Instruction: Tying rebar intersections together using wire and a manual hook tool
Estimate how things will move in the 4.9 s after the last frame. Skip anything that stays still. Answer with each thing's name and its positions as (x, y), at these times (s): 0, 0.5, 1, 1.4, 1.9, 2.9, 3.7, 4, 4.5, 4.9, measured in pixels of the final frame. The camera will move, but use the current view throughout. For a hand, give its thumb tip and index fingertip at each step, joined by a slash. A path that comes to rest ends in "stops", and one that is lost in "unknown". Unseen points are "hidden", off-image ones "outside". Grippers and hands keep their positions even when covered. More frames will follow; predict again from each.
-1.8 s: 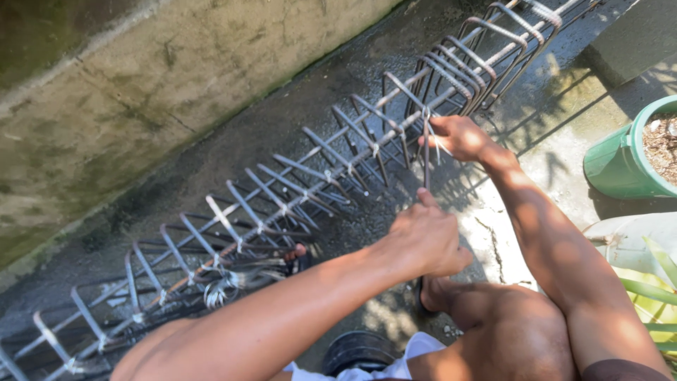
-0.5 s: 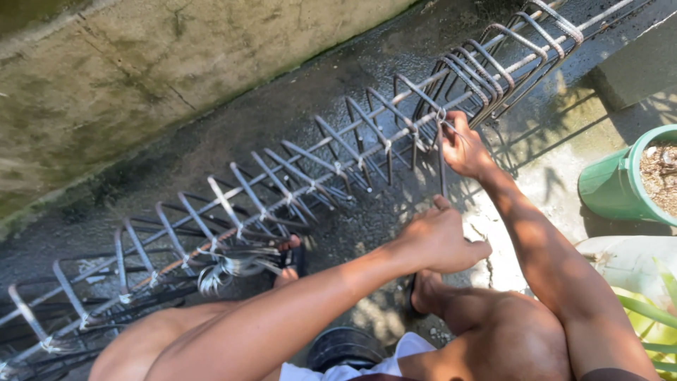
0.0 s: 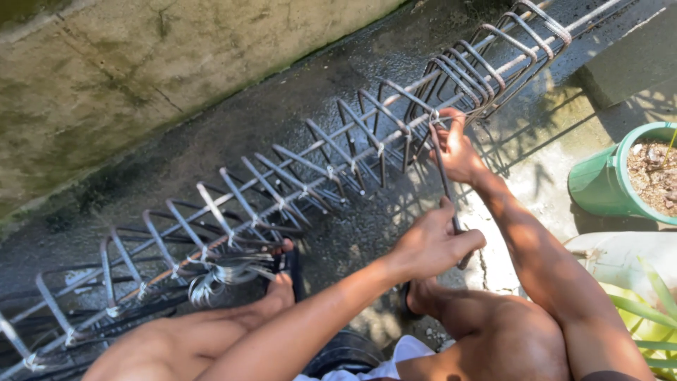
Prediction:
metal rebar tying hook: (445, 190) (454, 179) (431, 192) (441, 190) (436, 190) (443, 201) (432, 181) (420, 173) (434, 171) (430, 164)
silver tie wire: (436, 119) (430, 117) (435, 122) (441, 113) (428, 120) (438, 132) (438, 132) (443, 116) (448, 120) (447, 114)
rectangular rebar stirrup: (407, 96) (407, 96) (407, 96) (407, 96) (407, 96) (412, 92) (411, 94) (421, 95) stops
left hand: (489, 243)/(444, 212) (498, 202)/(493, 216) (414, 236)/(438, 196) (424, 248)/(451, 205) (466, 264)/(446, 246) (470, 273)/(455, 264) (415, 236)/(404, 229) (391, 190)/(403, 177) (412, 178)/(422, 173) (407, 186)/(425, 192)
right hand: (427, 150)/(442, 110) (422, 158)/(426, 119) (425, 150)/(423, 119) (451, 106)/(427, 128) (432, 118)/(427, 134) (408, 96)/(412, 97) (403, 94)/(409, 97) (457, 90)/(452, 90) (423, 124)/(426, 132) (437, 125)/(430, 125)

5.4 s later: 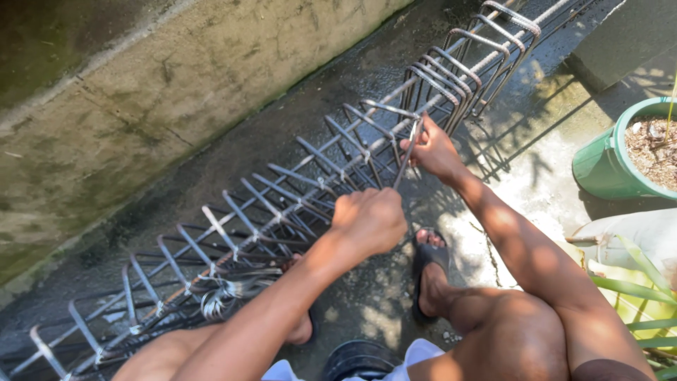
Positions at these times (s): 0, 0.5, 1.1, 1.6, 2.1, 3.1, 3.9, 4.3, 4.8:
metal rebar tying hook: (401, 175) (395, 181) (393, 187) (390, 187) (396, 187) (410, 192) stops
silver tie wire: (417, 126) (420, 128) (406, 135) stops
left hand: (398, 210)/(389, 219) (394, 244)/(378, 232) (389, 241)/(379, 238) (390, 244)/(376, 243) (420, 242)/(404, 242) (435, 234)/(421, 238) (434, 232)/(419, 237) (443, 249)/(430, 251) (420, 234)/(406, 214)
right hand: (398, 143)/(422, 113) (419, 148)/(416, 132) (383, 115)/(393, 104) (387, 103)/(398, 102) (384, 101)/(396, 105) (382, 100)/(395, 102) (411, 149)/(414, 115) (408, 128)/(411, 112) (415, 129)/(421, 110)

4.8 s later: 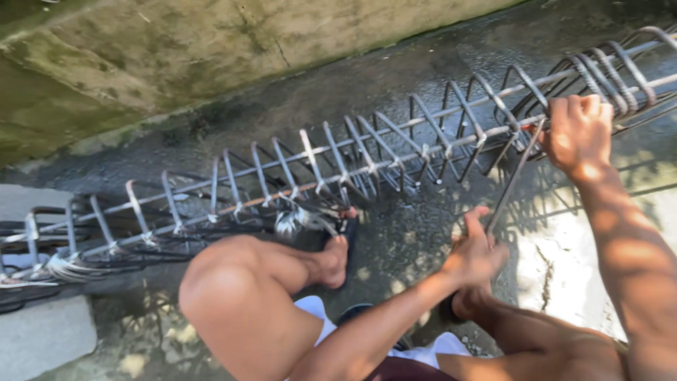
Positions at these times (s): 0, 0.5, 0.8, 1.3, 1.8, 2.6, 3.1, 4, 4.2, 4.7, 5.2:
metal rebar tying hook: (508, 190) (501, 184) (525, 189) (407, 166) (193, 85) (150, 95) (291, 103) (471, 145) (467, 144) (470, 164) (456, 168)
silver tie wire: hidden hidden hidden hidden hidden hidden (362, 63) (554, 163) (559, 170) (506, 166) (494, 162)
left hand: (501, 238)/(489, 212) (493, 225)/(494, 225) (524, 224)/(525, 228) (419, 201)/(421, 190) (213, 113)/(222, 97) (168, 127)/(175, 103) (320, 175)/(293, 122) (456, 190)/(464, 197) (455, 190)/(460, 200) (484, 254)/(460, 187) (468, 226)/(444, 169)
right hand: (534, 126)/(554, 107) (524, 122)/(543, 106) (517, 127)/(540, 113) (510, 130)/(522, 97) (294, 223)/(296, 216) (262, 194)/(258, 185) (376, 77)/(375, 75) (560, 189)/(518, 129) (564, 188)/(528, 135) (541, 158)/(523, 130) (528, 131)/(508, 125)

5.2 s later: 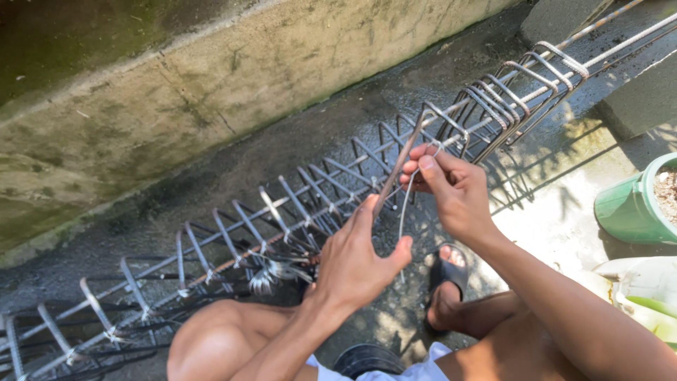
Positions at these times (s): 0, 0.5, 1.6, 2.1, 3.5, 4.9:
metal rebar tying hook: (383, 196) (391, 206) (402, 244) (390, 226) (383, 99) (396, 97)
silver tie wire: (410, 185) (416, 201) (418, 205) (418, 202) (435, 79) (440, 84)
bunch of rebar stirrups: (498, 98) (498, 98) (498, 98) (498, 98) (525, 68) (559, 42)
left hand: (404, 243)/(375, 198) (400, 229)/(410, 244) (393, 261)/(392, 257) (397, 244)/(404, 254) (411, 133)/(416, 137) (416, 133)/(417, 137)
right hand: (427, 156)/(413, 154) (433, 149)/(421, 155) (428, 171)/(418, 165) (430, 173)/(428, 165) (474, 103)/(478, 106) (465, 92)/(467, 94)

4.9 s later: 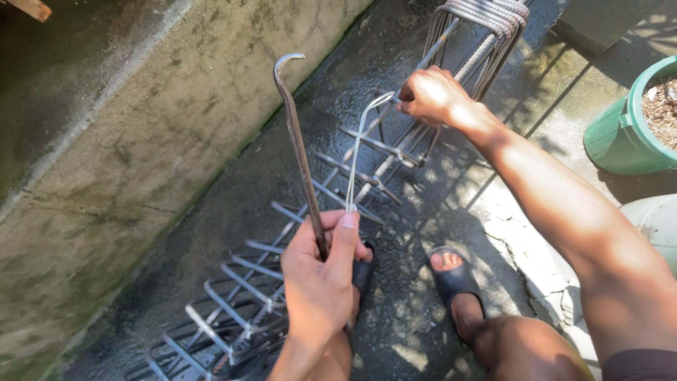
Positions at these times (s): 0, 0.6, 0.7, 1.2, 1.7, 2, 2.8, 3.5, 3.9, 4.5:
metal rebar tying hook: (308, 185) (330, 223) (342, 219) (429, 213) (412, 193) (413, 193) (424, 177) (397, 191) (377, 213) (380, 204)
silver tie wire: (357, 148) (362, 177) (369, 179) (411, 181) (413, 160) (420, 157) stops
rectangular rebar stirrup: (407, 102) (395, 109) (396, 111) (391, 117) (386, 122) (390, 123) (385, 120) (376, 118) stops
left hand: (350, 225)/(355, 222) (356, 237)/(364, 242) (365, 239)/(375, 247) (432, 228)/(433, 232) (419, 200)/(430, 206) (421, 200)/(430, 207) (442, 176)/(449, 185) (400, 205)/(400, 198) (376, 235)/(369, 213) (379, 225)/(375, 214)
right hand: (403, 107)/(407, 105) (395, 117)/(395, 111) (395, 116)/(397, 108) (433, 121)/(430, 118) (422, 135)/(420, 116) (417, 147)/(417, 116) (415, 139)/(417, 131) (418, 114)/(409, 149) (413, 120)/(408, 147) (419, 117)/(416, 149)

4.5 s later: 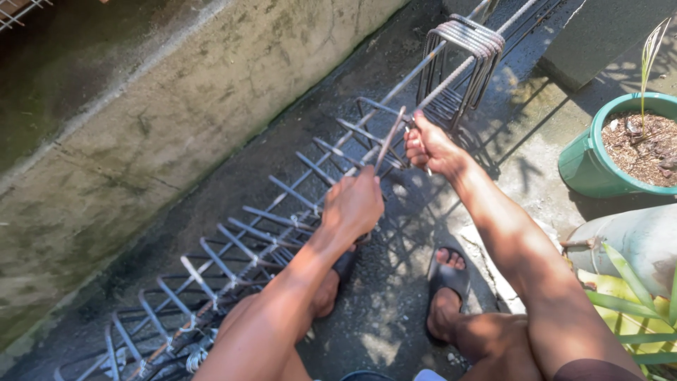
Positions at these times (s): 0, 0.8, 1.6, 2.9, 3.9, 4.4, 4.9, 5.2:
metal rebar tying hook: (378, 167) (389, 174) (408, 183) (413, 190) (422, 198) (430, 196) (421, 195) (420, 192)
silver tie wire: (417, 140) (414, 134) (407, 125) (400, 133) (406, 133) (408, 129) (409, 122) (406, 122)
left hand: (375, 182)/(373, 178) (387, 191)/(373, 170) (443, 250)/(399, 187) (462, 228)/(413, 196) (426, 244)/(429, 194) (435, 249)/(443, 203) (441, 246)/(431, 236) (459, 253)/(444, 244)
right hand: (418, 107)/(413, 135) (416, 112)/(412, 137) (410, 114)/(412, 134) (400, 134)/(393, 137) (391, 133)/(414, 113) (403, 131)/(403, 135) stops

